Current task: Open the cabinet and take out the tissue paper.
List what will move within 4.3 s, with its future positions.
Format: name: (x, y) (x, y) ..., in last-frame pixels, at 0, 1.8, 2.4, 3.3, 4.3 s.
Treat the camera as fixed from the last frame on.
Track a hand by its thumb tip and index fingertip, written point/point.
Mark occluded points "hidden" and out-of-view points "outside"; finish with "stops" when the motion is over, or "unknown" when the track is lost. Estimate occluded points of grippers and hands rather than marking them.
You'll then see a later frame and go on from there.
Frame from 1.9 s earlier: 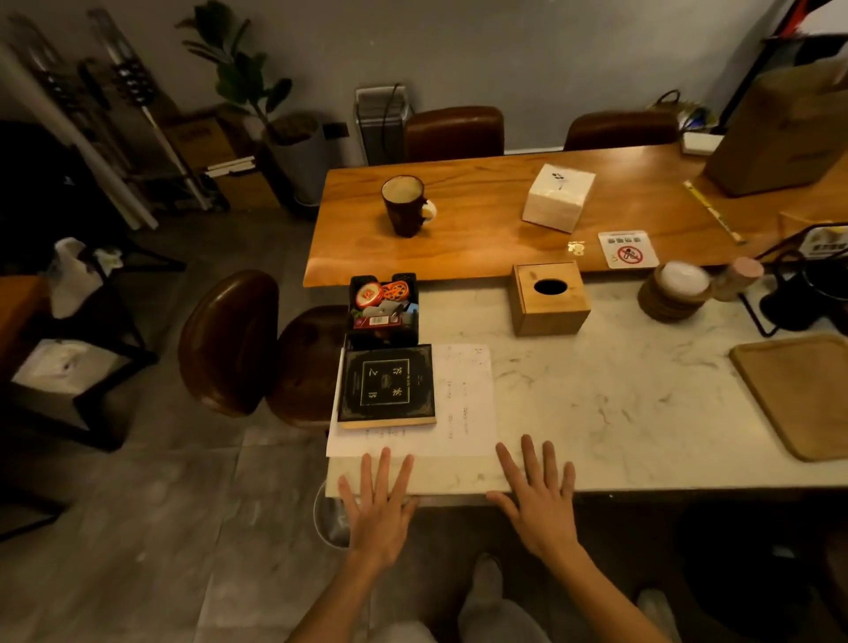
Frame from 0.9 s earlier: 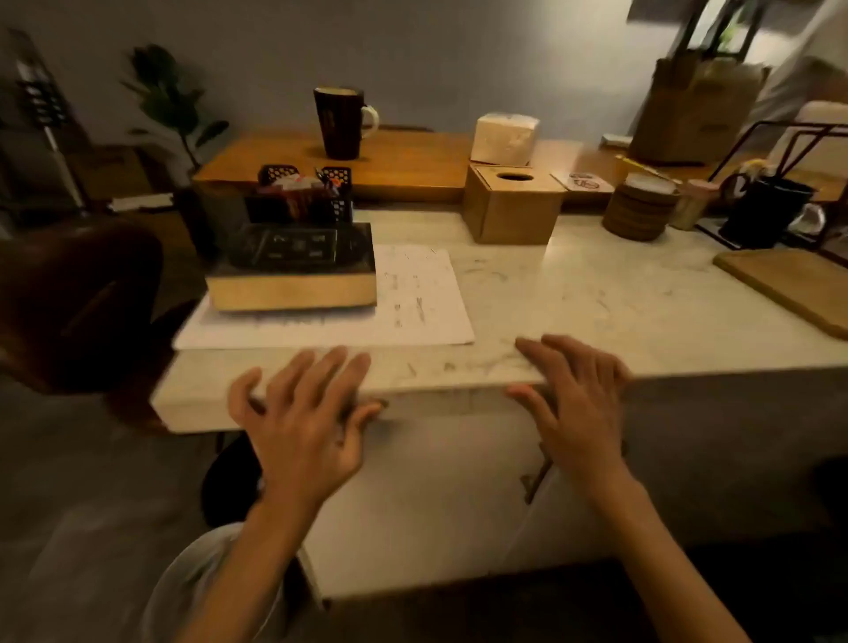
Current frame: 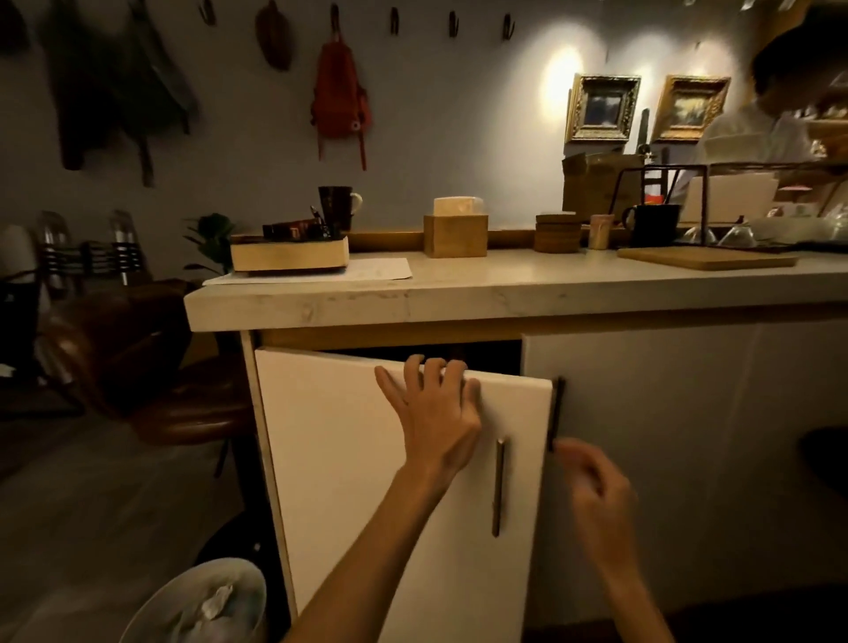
white cabinet door: (398, 504) outside outside (379, 577) (357, 453)
stack of white tissue paper: hidden hidden (359, 483) (620, 501) (494, 405)
clear plastic packaging bag: hidden hidden (379, 505) (632, 537) (485, 434)
left hand: (468, 379)/(472, 373) (247, 391)/(223, 395) (190, 447)/(210, 400) (377, 454)/(398, 400) (435, 356)/(423, 278)

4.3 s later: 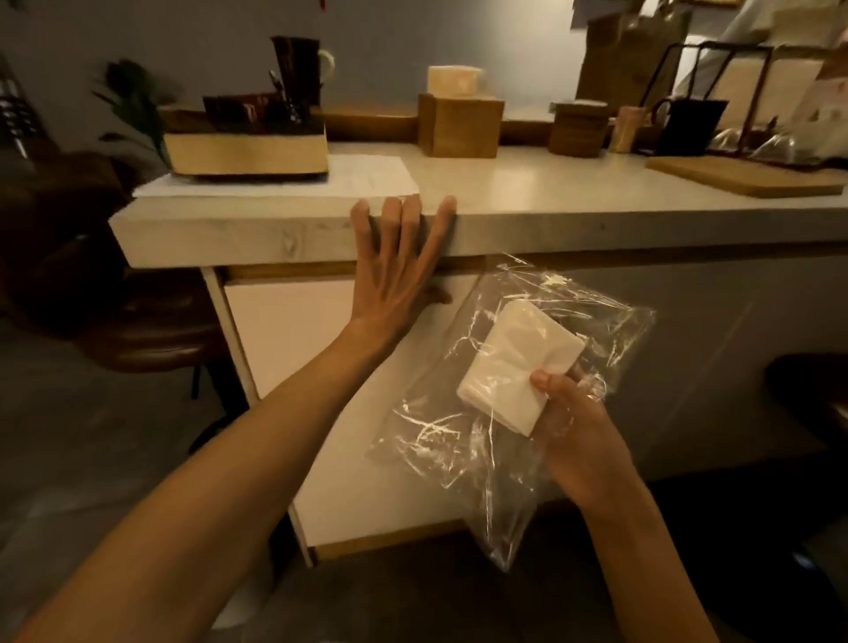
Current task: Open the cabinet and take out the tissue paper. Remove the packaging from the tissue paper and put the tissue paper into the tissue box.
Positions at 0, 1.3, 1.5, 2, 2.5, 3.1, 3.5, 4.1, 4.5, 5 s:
stack of white tissue paper: (521, 366) outside outside outside outside outside outside outside outside outside
clear plastic packaging bag: (510, 398) outside outside outside outside outside outside outside (498, 9) outside
left hand: (442, 292)/(435, 198) outside outside outside outside outside outside outside outside outside
right hand: (534, 384)/(523, 351) outside outside outside outside outside outside outside outside outside

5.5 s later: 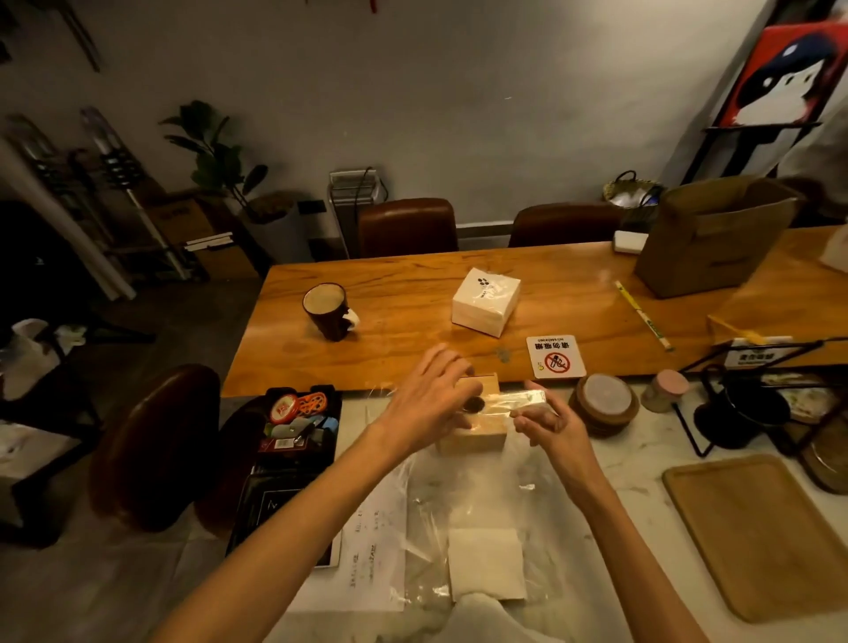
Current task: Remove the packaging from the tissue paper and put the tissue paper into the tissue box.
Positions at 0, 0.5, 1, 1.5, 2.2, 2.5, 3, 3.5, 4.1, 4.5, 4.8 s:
stack of white tissue paper: (486, 563) (500, 568) (491, 562) (482, 541) (465, 540) (465, 540) hidden hidden (529, 412) (571, 399) (554, 466)
clear plastic packaging bag: (474, 501) (479, 499) (475, 502) (463, 492) (490, 546) (483, 568) (485, 571) (487, 573) (411, 481) (355, 371) (303, 456)
left hand: (467, 423)/(478, 387) (528, 378)/(521, 368) (480, 405)/(475, 377) (486, 384)/(482, 390) (455, 476)/(479, 459) (470, 481)/(483, 468) unknown
right hand: (515, 424)/(527, 385) (517, 429)/(519, 396) (534, 418)/(549, 381) (492, 444)/(484, 403) (519, 640)/(461, 583) (513, 578)/(483, 550) unknown

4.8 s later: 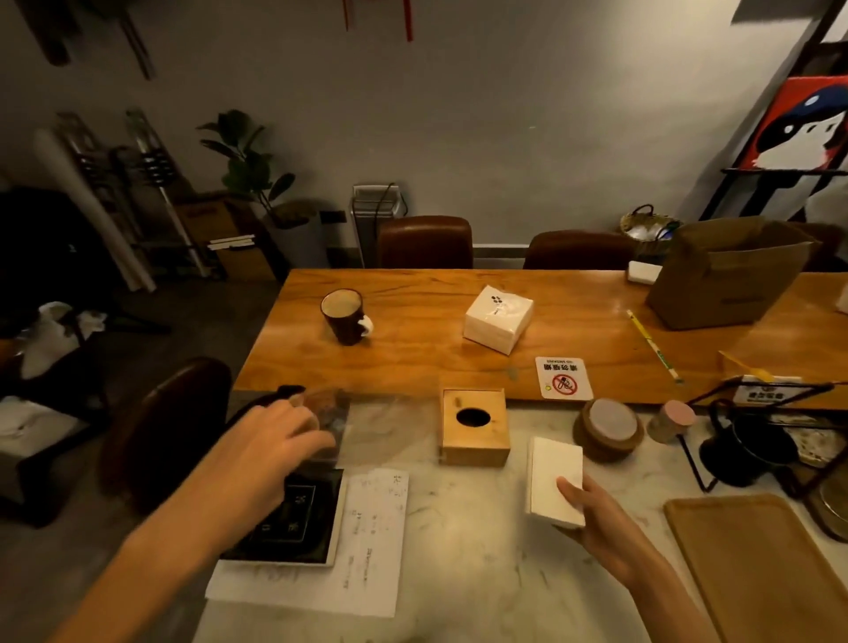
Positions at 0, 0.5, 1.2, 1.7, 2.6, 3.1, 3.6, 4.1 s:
stack of white tissue paper: (555, 481) (547, 518) (554, 512) (554, 512) (554, 512) (554, 512) (560, 519) (567, 526)
clear plastic packaging bag: (311, 451) (342, 454) stops
wooden tissue box with hinged lid: (473, 426) (473, 426) (473, 426) (475, 457) (465, 547) stops
left hand: (263, 501)/(328, 458) (273, 614)/(322, 555) (429, 412)/(421, 402) (427, 427)/(455, 429) (431, 553)/(429, 514) (425, 561)/(428, 513) (570, 537)/(551, 542) (557, 545)/(518, 527)
right hand: (556, 483)/(556, 468) (545, 520)/(559, 505) (541, 432)/(541, 430) (530, 446)/(501, 448) (485, 590)/(494, 545) (479, 467)/(491, 456) (553, 490)/(543, 465) (577, 517)/(566, 489)

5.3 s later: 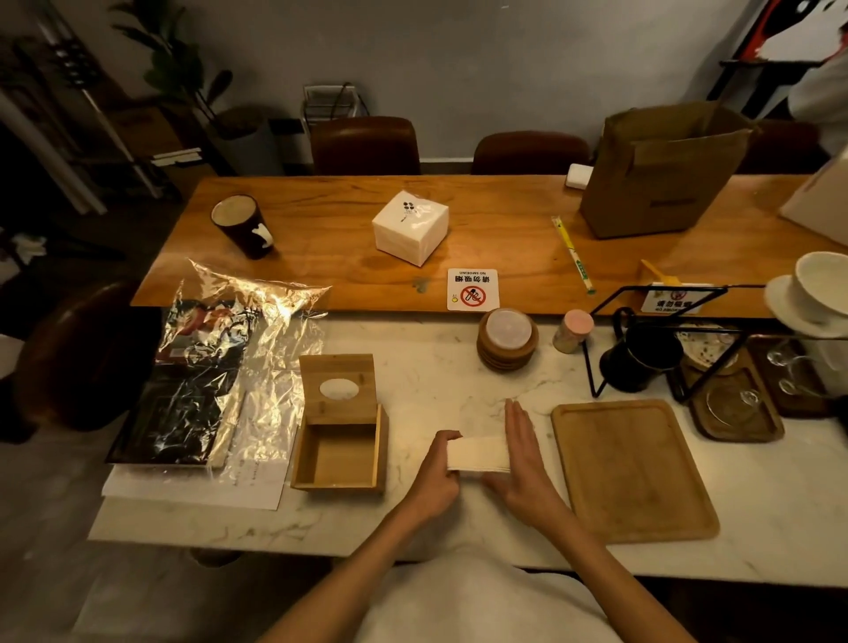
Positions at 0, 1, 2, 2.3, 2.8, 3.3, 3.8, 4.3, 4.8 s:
stack of white tissue paper: (478, 453) (401, 433) (267, 457) (271, 458) (268, 456) (262, 457) (225, 448) (236, 436) (236, 436)
left hand: (452, 473)/(457, 437) (310, 410)/(322, 400) (310, 415)/(316, 409) (311, 416)/(319, 409) (310, 415)/(315, 412) (309, 416)/(311, 414) (299, 443)/(301, 416) (322, 475)/(327, 473) (313, 476)/(310, 446)
right hand: (479, 471)/(509, 405) (424, 441)/(435, 424) (325, 472)/(322, 437) (327, 451)/(316, 436) (341, 461)/(336, 428) (342, 468)/(335, 435) (330, 478)/(336, 455) (337, 485)/(369, 486) (340, 465)/(362, 426)

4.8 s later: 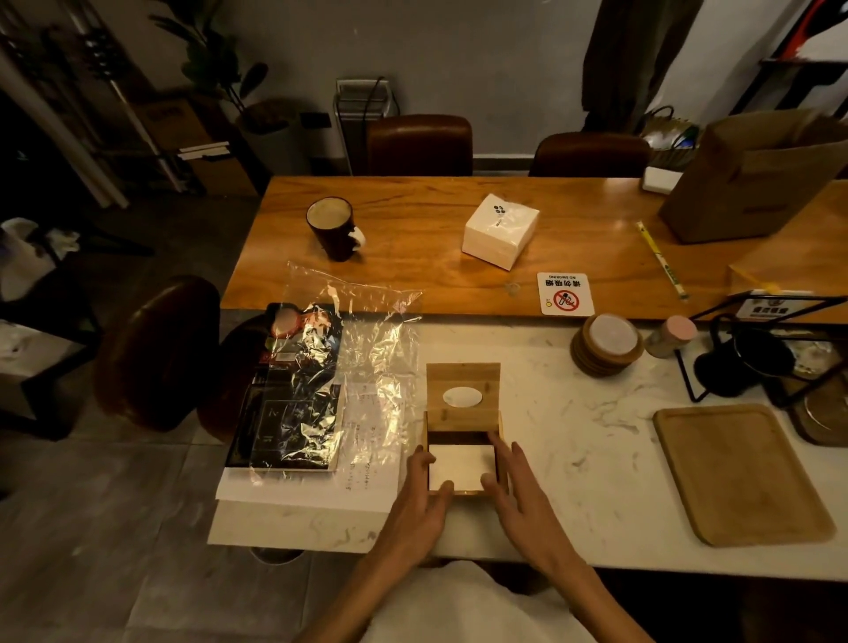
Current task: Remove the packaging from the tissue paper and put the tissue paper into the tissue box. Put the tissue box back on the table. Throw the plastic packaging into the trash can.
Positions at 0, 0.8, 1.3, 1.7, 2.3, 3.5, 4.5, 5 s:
stack of white tissue paper: (462, 467) (462, 467) (462, 467) (485, 409) (479, 312) (475, 336) hidden hidden
clear plastic packaging bag: (339, 377) (339, 377) (339, 377) (339, 377) (339, 377) (339, 377) (231, 346) (36, 391)
wooden tissue box with hinged lid: (462, 459) (477, 445) (477, 438) (477, 433) (477, 341) (467, 336) stops
left hand: (454, 481)/(440, 451) (418, 367)/(447, 372) (450, 426)/(428, 392) (449, 406)/(460, 403) (452, 312)/(469, 322) (435, 370)/(428, 330) (194, 339)/(205, 332) outside
right hand: (485, 471)/(495, 432) (546, 377)/(509, 382) (510, 419)/(539, 384) (537, 409)/(510, 415) (528, 315)/(506, 326) (503, 381)/(510, 344) (329, 350)/(365, 330) (131, 323)/(101, 305)

